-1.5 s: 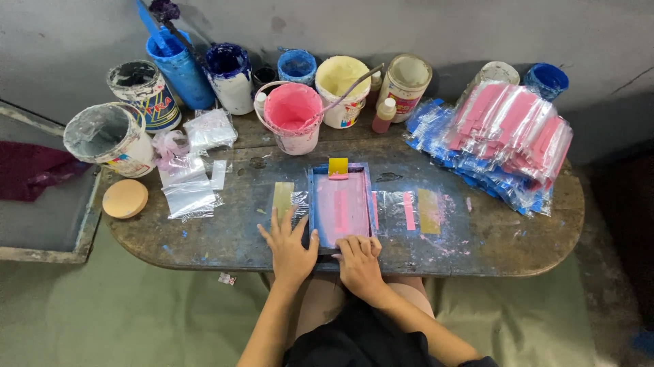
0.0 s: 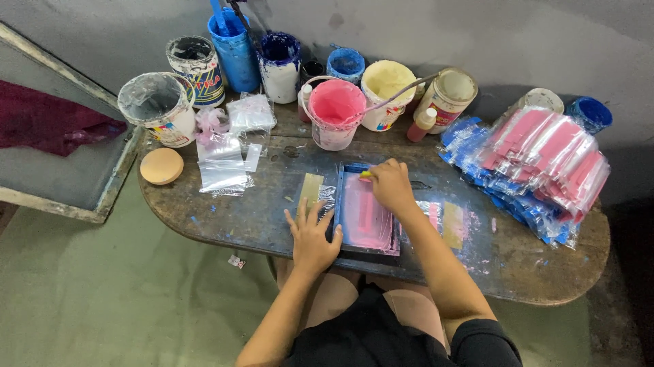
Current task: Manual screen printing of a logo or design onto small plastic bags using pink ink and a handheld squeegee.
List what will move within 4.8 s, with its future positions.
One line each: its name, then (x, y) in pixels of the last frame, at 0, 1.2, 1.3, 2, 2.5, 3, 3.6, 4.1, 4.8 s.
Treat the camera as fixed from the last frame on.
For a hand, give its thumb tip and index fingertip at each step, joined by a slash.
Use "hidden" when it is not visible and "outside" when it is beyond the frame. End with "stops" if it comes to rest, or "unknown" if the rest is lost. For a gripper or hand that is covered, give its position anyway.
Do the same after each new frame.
yellow squeegee: (367, 175) (374, 174) (368, 175) (360, 225) (379, 179) (369, 227) (380, 191) (368, 171) (372, 170)
left hand: (338, 228)/(333, 214) (336, 226)/(334, 210) (337, 226)/(334, 210) (337, 227)/(334, 208) (336, 228)/(333, 209) (335, 228)/(336, 202) (337, 230)/(336, 205) (337, 229)/(336, 206) (322, 217)/(327, 201)
right hand: (370, 178)/(369, 176) (377, 178)/(380, 181) (372, 178)/(371, 180) (370, 228)/(362, 227) (388, 183)/(383, 179) (379, 234)/(371, 229) (388, 188)/(382, 183) (371, 166)/(367, 161) (363, 254)/(361, 242)

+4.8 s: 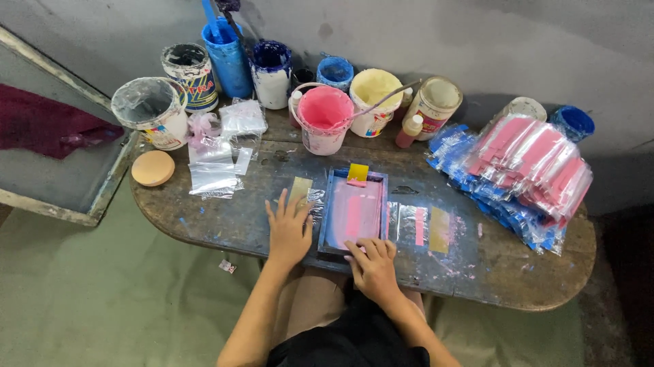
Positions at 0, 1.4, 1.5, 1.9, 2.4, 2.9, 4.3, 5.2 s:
small blue screen printing frame: (354, 213) (356, 212) (357, 212) (359, 212) (383, 204) (358, 207) (321, 208) (320, 213)
left hand: (309, 218)/(314, 203) (305, 222)/(317, 205) (305, 222)/(317, 205) (305, 222)/(317, 205) (303, 216)/(309, 203) (298, 211)/(302, 205) (291, 213)/(289, 197) (291, 212)/(287, 195)
right hand: (349, 256)/(347, 243) (352, 254)/(356, 248) (352, 253)/(357, 248) (357, 253)/(361, 247) (378, 247)/(383, 243) (355, 256)/(357, 248) (323, 256)/(315, 246) (339, 178)/(336, 165)

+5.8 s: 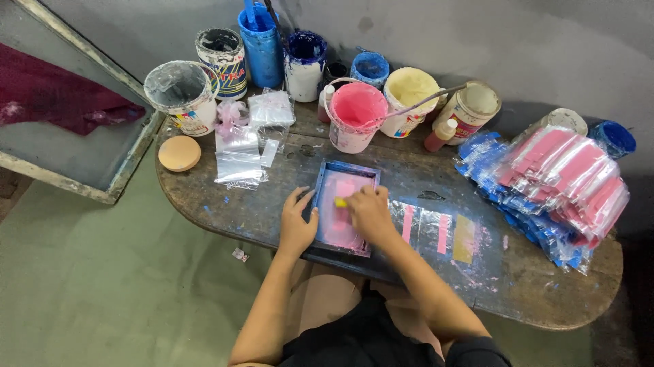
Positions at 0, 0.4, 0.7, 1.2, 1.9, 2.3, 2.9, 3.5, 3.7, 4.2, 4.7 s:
yellow squeegee: (342, 203) (342, 231) (356, 180) (337, 203) (363, 184) (348, 212) (347, 187) (348, 224) (365, 180) (354, 217) (351, 202)
right hand: (348, 208)/(346, 205) (351, 228)/(349, 229) (361, 183)/(362, 185) (349, 203)/(342, 203) (371, 185)/(369, 183) (360, 216)/(352, 214) (353, 191)/(353, 189) (359, 228)/(357, 228) (374, 183)/(372, 183) (364, 223)/(360, 222) (359, 201)/(356, 201)

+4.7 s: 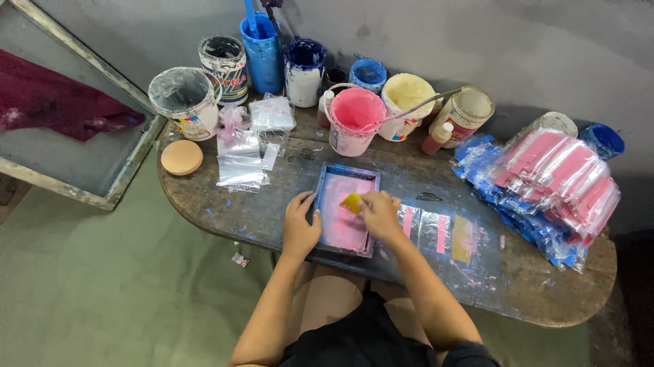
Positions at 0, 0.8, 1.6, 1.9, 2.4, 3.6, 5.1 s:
small blue screen printing frame: (346, 210) (345, 211) (343, 210) (341, 209) (342, 211) (303, 193) (306, 190)
yellow squeegee: (352, 203) (315, 153) stops
left hand: (316, 209)/(314, 194) (315, 211)/(313, 194) (323, 204)/(311, 194) (317, 201)/(310, 193) (316, 200)/(311, 193) (276, 185)/(270, 177) (351, 218)/(349, 214)
right hand: (359, 202)/(356, 203) (369, 176)/(369, 167) (452, 244)/(446, 239) (451, 247)/(444, 240) (454, 249)/(445, 242) (467, 247)/(467, 238) (438, 254)/(428, 248)

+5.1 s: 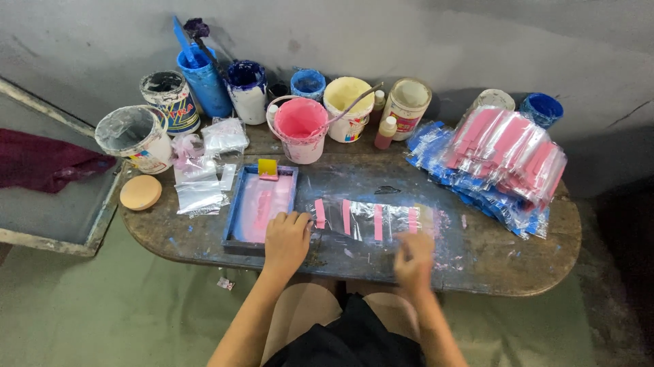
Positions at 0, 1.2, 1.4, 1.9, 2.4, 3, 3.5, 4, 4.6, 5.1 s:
plastic bag strip with pink prints: (363, 219) (495, 200) (538, 186) (513, 156) (508, 146) stops
clear plastic bag strip: hidden hidden hidden hidden hidden hidden (212, 186) (217, 174) (235, 179) (303, 183)
left hand: (311, 223)/(310, 219) (467, 183)/(465, 179) (503, 158)/(504, 154) (478, 124)/(478, 124) (443, 163)/(447, 153) (246, 189)/(247, 180) (203, 187)/(183, 178) (213, 177)/(211, 171) (210, 186)/(209, 178) (239, 188)/(240, 182)
right hand: (403, 245)/(392, 239) (511, 232)/(521, 213) (559, 210)/(583, 195) (559, 224)/(581, 205) (488, 245)/(493, 223) (364, 214)/(351, 202) (257, 202)/(245, 198) (245, 185)/(227, 165) (260, 171)/(254, 173) (374, 185)/(361, 184)

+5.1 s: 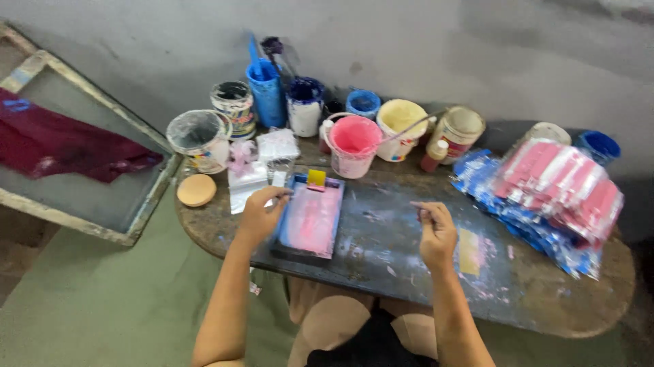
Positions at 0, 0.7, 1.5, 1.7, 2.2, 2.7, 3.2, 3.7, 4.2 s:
clear plastic bag strip: (353, 200) (401, 240) stops
left hand: (290, 198)/(291, 193) (342, 227)/(349, 205) (371, 242)/(362, 225) (366, 240)/(359, 224) stops
right hand: (425, 209)/(412, 207) (458, 252)/(460, 240) (444, 250)/(442, 242) (441, 250)/(440, 242) (443, 249)/(442, 242) (465, 250)/(463, 240) (455, 253)/(454, 246) (459, 254)/(459, 247) (452, 250)/(452, 243)

